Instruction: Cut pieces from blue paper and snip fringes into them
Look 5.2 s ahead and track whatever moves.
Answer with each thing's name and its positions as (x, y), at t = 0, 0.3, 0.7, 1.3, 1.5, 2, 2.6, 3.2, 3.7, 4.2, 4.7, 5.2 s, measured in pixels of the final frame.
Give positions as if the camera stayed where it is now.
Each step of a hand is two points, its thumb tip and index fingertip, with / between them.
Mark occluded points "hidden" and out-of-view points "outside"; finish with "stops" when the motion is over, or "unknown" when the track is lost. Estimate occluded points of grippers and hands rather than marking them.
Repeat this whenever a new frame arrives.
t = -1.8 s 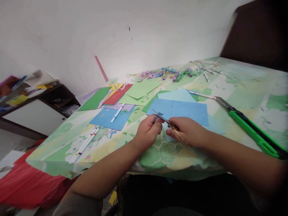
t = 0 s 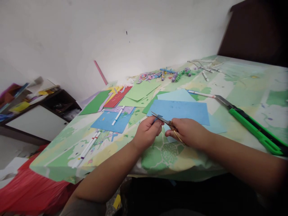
gold-handled scissors: (168, 122) (168, 123) (169, 123) (168, 124) (168, 124) (168, 124) (168, 124) (181, 106) (179, 106) (178, 106) (177, 110) (176, 108)
small blue paper piece: (158, 118) (157, 118) (157, 118) (158, 118) (158, 118) (158, 118) (156, 121) (148, 113) (136, 112) (132, 114) (142, 119) (146, 115)
left hand: (160, 120)/(162, 126) (160, 120)/(162, 126) (160, 119)/(162, 126) (161, 119)/(162, 126) (160, 120)/(162, 126) (160, 120)/(161, 127) (160, 121)/(161, 127) (147, 110)/(149, 114) (136, 117)/(139, 115) (134, 120)/(134, 118) (144, 120)/(143, 122) (152, 118)/(148, 119)
right hand: (165, 133)/(173, 131) (164, 133)/(173, 131) (166, 135)/(176, 132) (164, 134)/(173, 134) (164, 134)/(172, 134) (164, 135)/(171, 134) (164, 135)/(172, 131) (174, 111)/(181, 116) (174, 110)/(181, 114) (174, 111)/(179, 115) (172, 114)/(177, 117) (168, 116)/(172, 116)

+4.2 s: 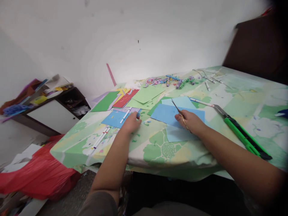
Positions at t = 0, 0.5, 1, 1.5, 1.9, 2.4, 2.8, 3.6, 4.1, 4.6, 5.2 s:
gold-handled scissors: (179, 112) (178, 115) (177, 113) (178, 112) (222, 95) (171, 121) (169, 122) stops
small blue paper piece: (138, 115) (147, 120) (151, 117) (160, 120) (160, 118) (160, 118) (160, 119) (158, 117) stops
left hand: (140, 120)/(139, 118) (148, 121)/(148, 122) (156, 119)/(152, 121) (167, 122)/(162, 123) (160, 119)/(162, 120) (161, 118)/(160, 125) (162, 119)/(161, 128) (162, 118)/(160, 127) stops
right hand: (175, 115)/(180, 119) (173, 118)/(178, 120) (169, 119)/(173, 119) (172, 120)/(174, 119) (208, 100)/(216, 101) (167, 129)/(174, 124) (165, 131)/(172, 128) (164, 131)/(172, 131) stops

